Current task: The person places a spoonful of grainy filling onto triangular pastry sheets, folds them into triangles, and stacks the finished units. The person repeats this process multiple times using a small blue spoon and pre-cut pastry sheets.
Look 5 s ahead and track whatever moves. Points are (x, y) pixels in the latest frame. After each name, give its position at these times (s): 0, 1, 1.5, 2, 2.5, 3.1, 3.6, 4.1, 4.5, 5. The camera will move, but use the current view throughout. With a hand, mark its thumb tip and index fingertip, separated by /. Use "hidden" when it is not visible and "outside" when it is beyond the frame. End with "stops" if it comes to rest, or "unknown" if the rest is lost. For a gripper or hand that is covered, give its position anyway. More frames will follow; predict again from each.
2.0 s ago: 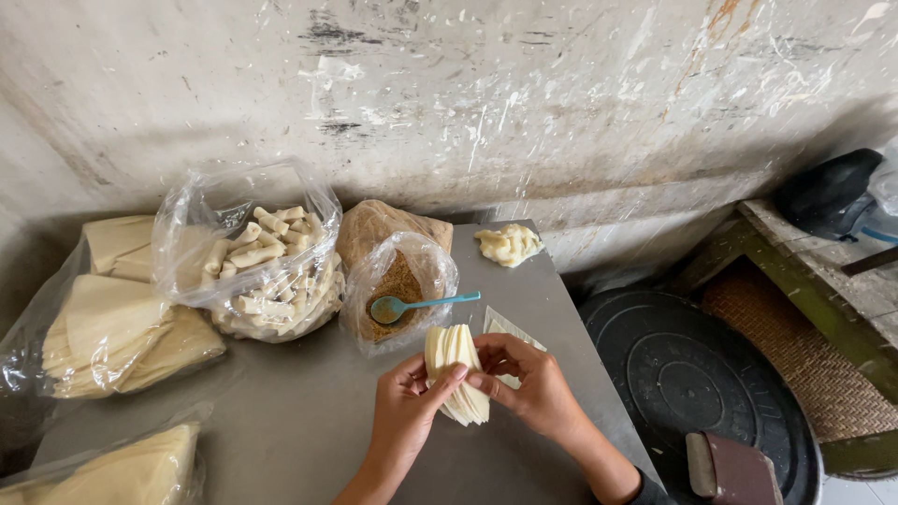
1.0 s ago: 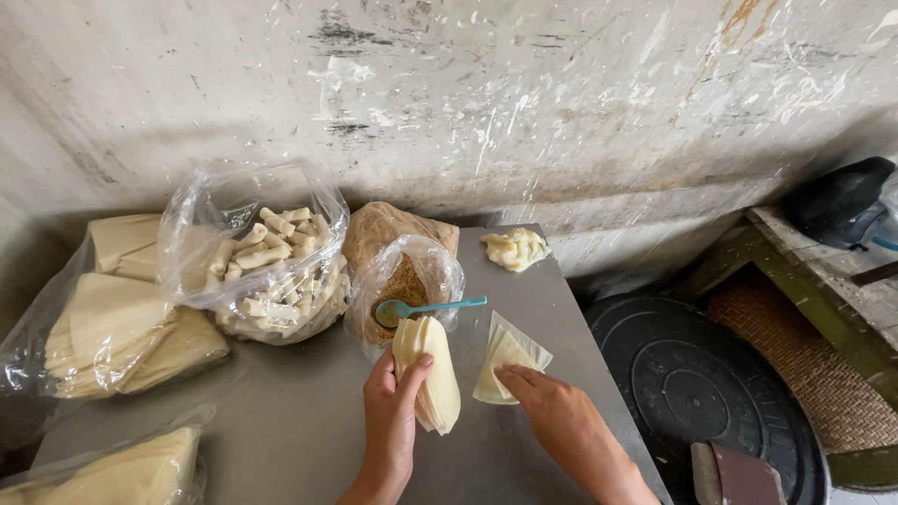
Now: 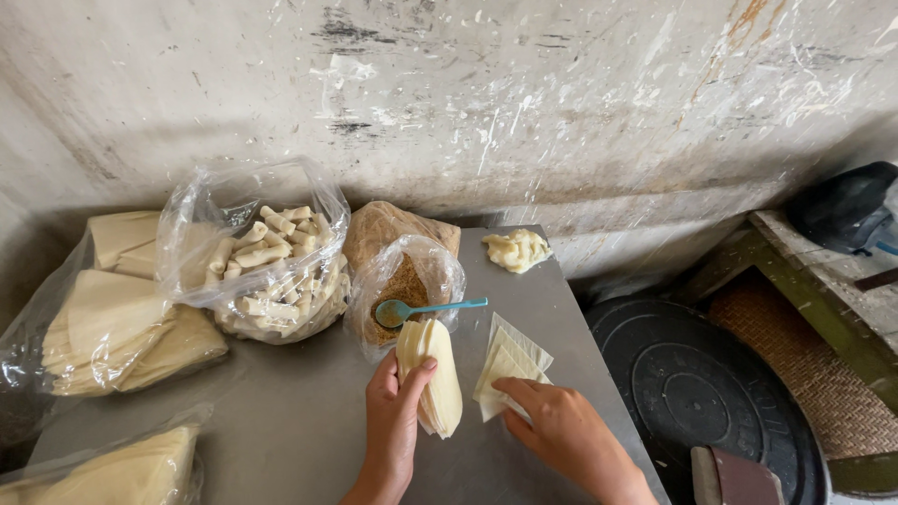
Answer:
stack of triangular pastry sheets: (431, 376) (467, 387) (465, 390) (442, 366) (434, 366) (441, 363) (445, 368) (465, 383) (470, 386) (473, 390)
single triangular pastry sheet: hidden hidden (509, 395) (553, 347) (520, 318) (512, 422) (516, 422) (518, 444) stops
left hand: (429, 361)/(430, 343) (481, 397)/(477, 388) (476, 391)/(472, 377) (427, 361)/(429, 344) (419, 358)/(422, 344) (430, 359)/(429, 342) (436, 362)/(435, 339) (458, 374)/(468, 367) (480, 391)/(478, 381) (492, 401)/(479, 381)
right hand: (505, 413)/(497, 384) (499, 395)/(501, 384) (519, 373)/(504, 367) (564, 339)/(564, 316) (540, 319)/(534, 308) (538, 450)/(505, 416) (537, 458)/(511, 424) (484, 413)/(494, 387) (501, 396)/(499, 382) (502, 395)/(497, 387)

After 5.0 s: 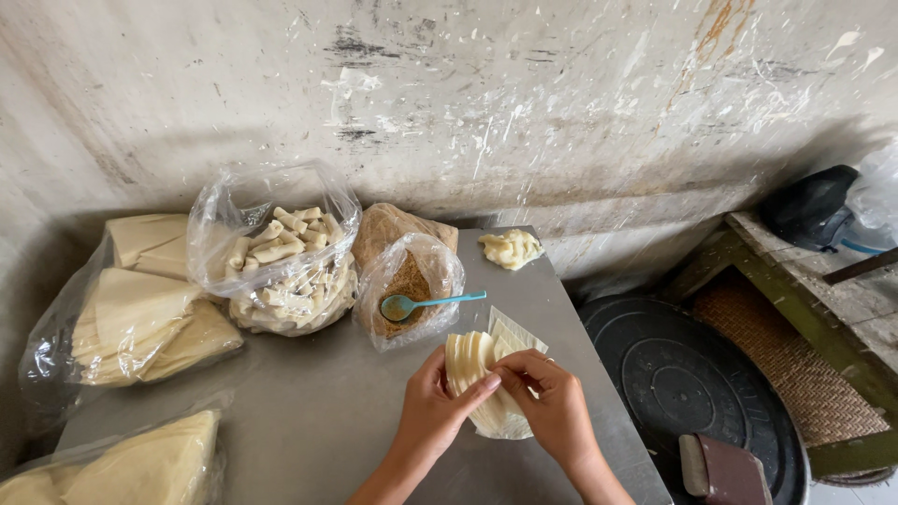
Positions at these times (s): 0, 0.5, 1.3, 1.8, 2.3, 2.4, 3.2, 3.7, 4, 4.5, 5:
stack of triangular pastry sheets: (474, 377) (469, 381) (415, 419) (399, 411) stops
single triangular pastry sheet: hidden (515, 380) (515, 424) (524, 429) (530, 422) stops
left hand: (492, 379)/(481, 363) (469, 370)/(470, 359) (412, 425)/(390, 381) (507, 442)/(504, 409) stops
right hand: (501, 376)/(496, 369) (543, 349)/(520, 358) (541, 461)/(512, 431) (551, 426)/(542, 396) (555, 279)/(509, 250) (559, 279)/(510, 256) (582, 275)/(544, 240) (554, 387)/(522, 384) (565, 401)/(516, 377) (569, 390)/(511, 383) (559, 350)/(499, 360)

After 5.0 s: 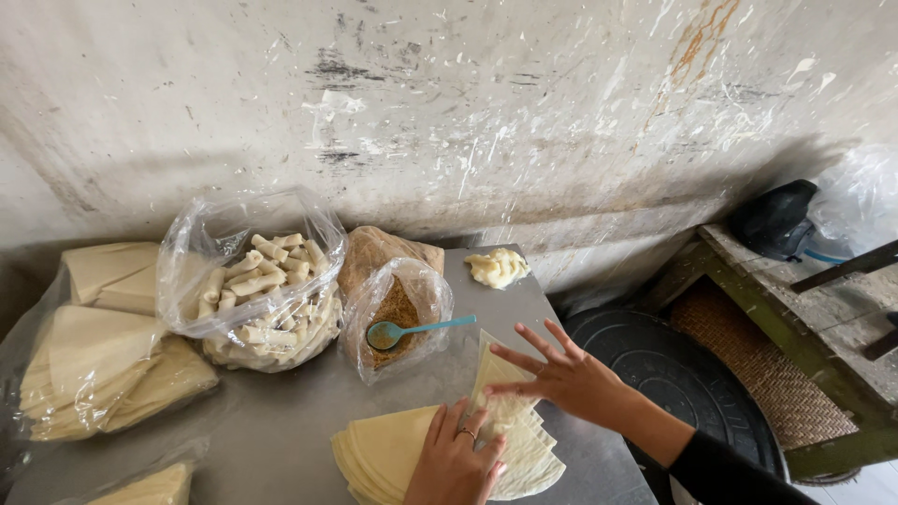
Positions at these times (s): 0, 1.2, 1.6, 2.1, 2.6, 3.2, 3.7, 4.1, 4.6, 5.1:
right hand: (547, 376)/(488, 390) (575, 424)/(520, 391) (547, 371)/(487, 370) (559, 304)/(512, 277) (546, 300)/(516, 274) (550, 386)/(497, 376) (551, 380)/(496, 380) (563, 361)/(498, 357) (557, 349)/(496, 336) (541, 351)/(489, 336)

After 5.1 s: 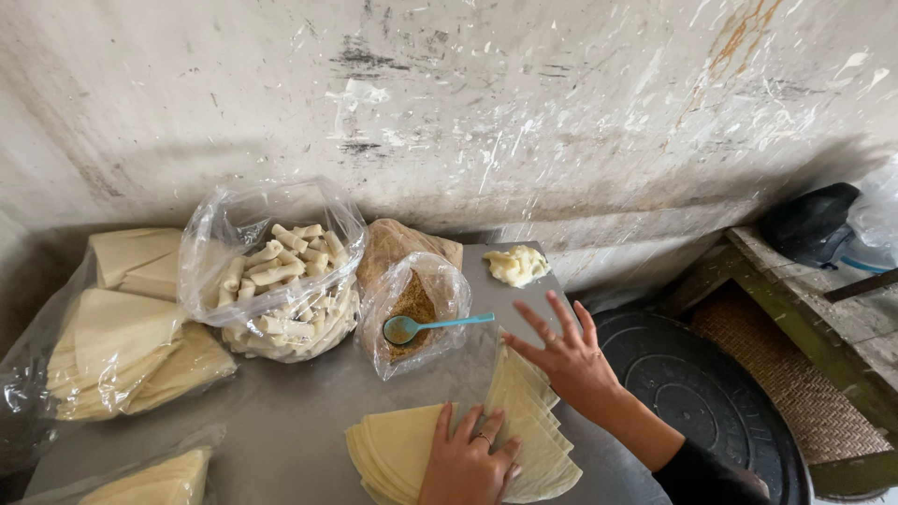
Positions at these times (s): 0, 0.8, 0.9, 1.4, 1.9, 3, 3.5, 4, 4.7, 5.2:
left hand: (516, 474)/(513, 445) (516, 475)/(513, 445) (517, 475)/(514, 445) (516, 474)/(513, 445) (515, 477)/(513, 447) (516, 471)/(515, 443) (514, 470)/(513, 443) (512, 464)/(509, 441) (502, 464)/(495, 438) (504, 467)/(496, 438)
right hand: (561, 355)/(508, 338) (561, 348)/(498, 327) (559, 344)/(502, 324) (561, 366)/(498, 345) (565, 352)/(498, 343) (563, 417)/(504, 380) (592, 421)/(526, 374) (578, 437)/(556, 390) (543, 503)/(534, 476) (535, 480)/(560, 463)

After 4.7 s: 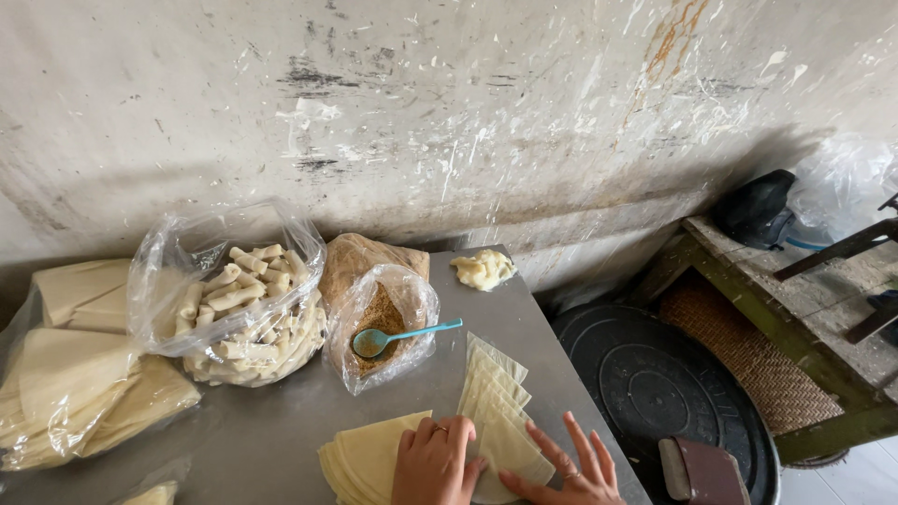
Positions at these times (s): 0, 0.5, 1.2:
right hand: (518, 499)/(508, 474) (509, 477)/(534, 458) outside/(570, 478)

